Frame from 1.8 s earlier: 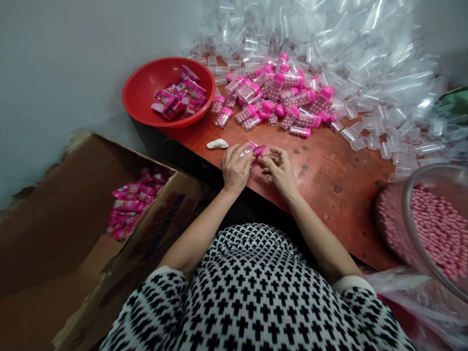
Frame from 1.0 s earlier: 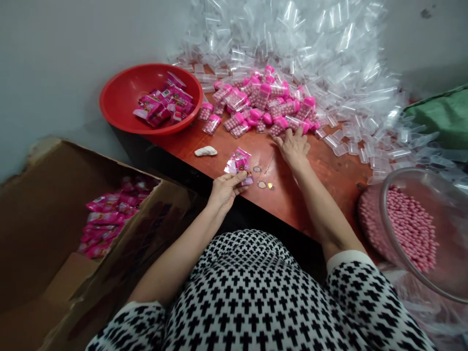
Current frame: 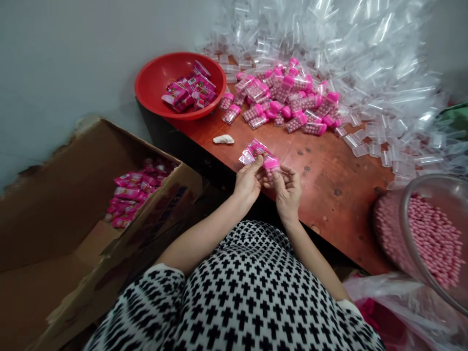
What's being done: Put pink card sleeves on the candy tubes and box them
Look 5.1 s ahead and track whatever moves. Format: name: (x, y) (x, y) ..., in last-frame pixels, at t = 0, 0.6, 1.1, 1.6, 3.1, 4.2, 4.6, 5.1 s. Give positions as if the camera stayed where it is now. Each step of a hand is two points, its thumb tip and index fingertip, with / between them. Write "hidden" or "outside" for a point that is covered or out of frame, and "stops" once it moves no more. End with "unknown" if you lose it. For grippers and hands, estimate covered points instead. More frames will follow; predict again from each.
pink-capped candy tube: (272, 171) (271, 170) (272, 171) (261, 167) hidden hidden hidden hidden
pink printed sleeve: (249, 153) (249, 153) (249, 153) (249, 153) (267, 163) stops
pink-capped candy tube: (314, 128) (314, 128) (314, 128) (314, 128) (314, 128) (272, 177) stops
left hand: (264, 153)/(265, 158) (276, 159)/(270, 167) (280, 164)/(273, 172) (269, 171)/(263, 178) (271, 166)/(266, 169) (262, 154)/(261, 159) (264, 154)/(263, 158) (268, 153)/(267, 162)
right hand: (275, 172)/(281, 169) (273, 171)/(279, 168) (276, 171)/(282, 171) (268, 174)/(272, 173) (276, 152)/(277, 149) (269, 176)/(283, 163) stops

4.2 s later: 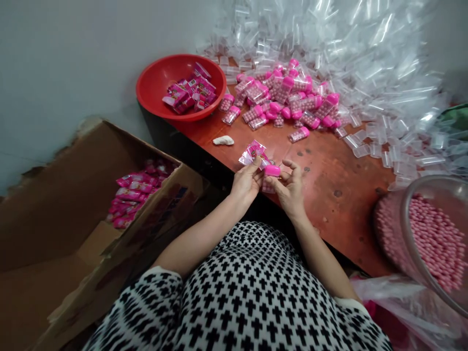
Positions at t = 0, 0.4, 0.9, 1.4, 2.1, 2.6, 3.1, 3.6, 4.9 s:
pink printed sleeve: (263, 162) (265, 163) (264, 161) (271, 156) (268, 155) (268, 161) (118, 164) hidden hidden
pink-capped candy tube: (271, 177) (271, 177) (270, 176) (272, 176) (271, 172) (270, 170) (118, 164) hidden hidden
pink printed sleeve: (250, 153) (250, 153) (250, 153) (250, 153) (250, 153) (250, 153) (250, 153) (254, 153) (251, 164)
left hand: (261, 155)/(260, 160) (263, 154)/(263, 158) (267, 154)/(266, 163) (278, 165)/(275, 165) (279, 171)/(274, 170) (278, 171)/(273, 175) (195, 147)/(196, 141) (254, 155)/(256, 154) (252, 156)/(249, 162)

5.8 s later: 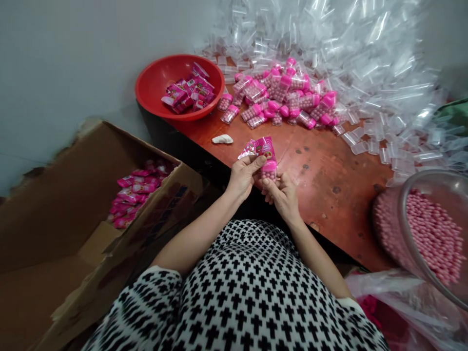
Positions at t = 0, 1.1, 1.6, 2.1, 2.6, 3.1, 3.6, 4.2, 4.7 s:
pink printed sleeve: (265, 151) (256, 150) (139, 144) hidden hidden hidden hidden hidden hidden
pink-capped candy tube: (268, 173) (261, 170) (140, 144) hidden hidden hidden hidden hidden hidden
pink printed sleeve: (247, 151) (247, 151) (247, 151) (251, 151) (265, 146) (260, 151) (250, 151) (249, 155) (255, 150)
pink-capped candy tube: (306, 120) (306, 120) (306, 120) (306, 120) (306, 120) (304, 115) (312, 142) (306, 150) (264, 172)
left hand: (270, 155)/(265, 158) (265, 161)/(263, 166) (150, 146)/(180, 144) (254, 154)/(256, 152) (260, 153)/(256, 146) (260, 159)/(256, 162) (250, 152)/(250, 156) (248, 151)/(247, 156) (260, 150)/(258, 159)
right hand: (265, 179)/(269, 178) (269, 179)/(269, 173) (263, 166)/(265, 172) (267, 165)/(270, 173) (265, 147)/(272, 140) (296, 114)/(304, 112) (315, 150)/(314, 143) (300, 148)/(298, 155) (261, 173)/(262, 178)

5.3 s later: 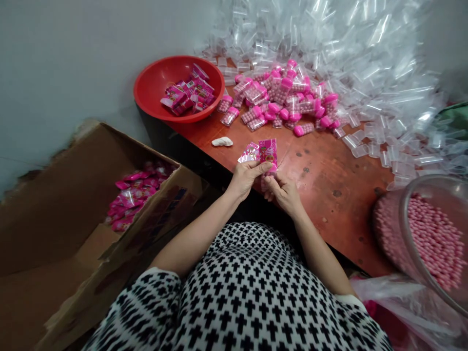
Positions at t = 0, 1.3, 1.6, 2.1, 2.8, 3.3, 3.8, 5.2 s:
pink printed sleeve: (268, 154) (182, 151) hidden hidden hidden hidden hidden hidden
pink-capped candy tube: (268, 177) (181, 151) hidden hidden hidden hidden hidden hidden
pink printed sleeve: (249, 153) (249, 153) (249, 153) (251, 154) (260, 162) (250, 152) (237, 152) (259, 152)
pink-capped candy tube: (303, 129) (303, 129) (303, 129) (303, 129) (303, 129) (303, 127) (302, 126) (266, 175)
left hand: (274, 164)/(268, 172) (194, 154)/(207, 159) (243, 157)/(237, 148) (256, 157)/(257, 157) (261, 165)/(258, 168) (257, 153)/(252, 158) (241, 157)/(239, 163) (269, 160)/(264, 163)
right hand: (265, 177)/(264, 184) (254, 175)/(261, 180) (270, 169)/(271, 179) (268, 161)/(271, 162) (261, 160)/(265, 155) (278, 133)/(280, 131) (289, 137)/(283, 133) (262, 176)/(262, 179)

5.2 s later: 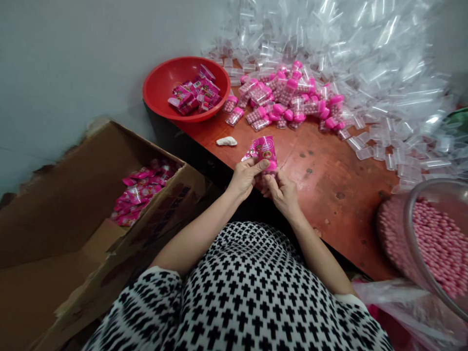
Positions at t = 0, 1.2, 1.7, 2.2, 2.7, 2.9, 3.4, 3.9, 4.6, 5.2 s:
pink printed sleeve: (264, 152) (261, 155) (260, 161) (153, 163) hidden hidden hidden hidden hidden hidden
pink-capped candy tube: (269, 175) (263, 174) (262, 169) (153, 163) hidden hidden hidden hidden hidden hidden
pink printed sleeve: (249, 155) (249, 155) (249, 155) (249, 155) (262, 155) (271, 155) (280, 159) (263, 154) (258, 161) (265, 159)
pink-capped candy tube: hidden hidden hidden hidden hidden hidden hidden (334, 132) (291, 170) (273, 176)
left hand: (273, 160)/(268, 163) (268, 164)/(265, 172) (271, 171)/(266, 176) (201, 147)/(202, 141) (265, 164)/(268, 162) (270, 166)/(268, 156) (278, 166)/(271, 170) (264, 159)/(262, 161) (258, 155)/(258, 159) (268, 154)/(266, 161)
right hand: (266, 176)/(265, 179) (267, 175)/(264, 176) (264, 176)/(271, 175) (276, 168)/(279, 176) (278, 160)/(281, 161) (276, 154)/(282, 150) (314, 128)/(314, 129) (332, 132)/(330, 132) (288, 172)/(291, 179) (272, 181)/(272, 184)

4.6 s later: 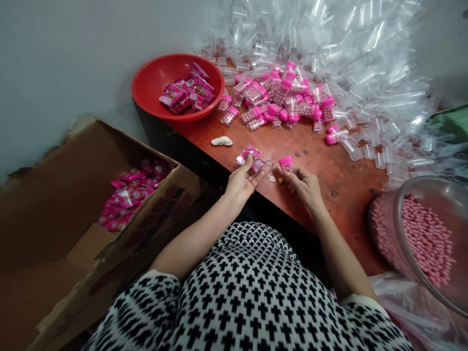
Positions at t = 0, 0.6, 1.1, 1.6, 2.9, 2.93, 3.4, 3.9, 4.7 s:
pink printed sleeve: (254, 161) (262, 158) (268, 151) (270, 151) (117, 148) (115, 154) hidden hidden hidden
pink-capped candy tube: (287, 169) (269, 176) (272, 173) (273, 171) (116, 148) (115, 154) hidden hidden hidden
pink printed sleeve: (246, 155) (246, 155) (246, 155) (246, 155) (246, 155) (246, 155) (246, 155) (252, 155) (264, 155)
left hand: (254, 154)/(254, 158) (264, 153)/(262, 161) (277, 159)/(268, 167) (277, 164)/(273, 168) (136, 144)/(166, 138) (151, 141)/(170, 135) (219, 142)/(222, 140) (250, 160)/(251, 152) (260, 158)/(256, 149)
right hand: (284, 171)/(287, 178) (269, 180)/(268, 184) (271, 179)/(271, 182) (274, 177)/(271, 181) (276, 185)/(262, 186) (276, 185)/(262, 186) unknown

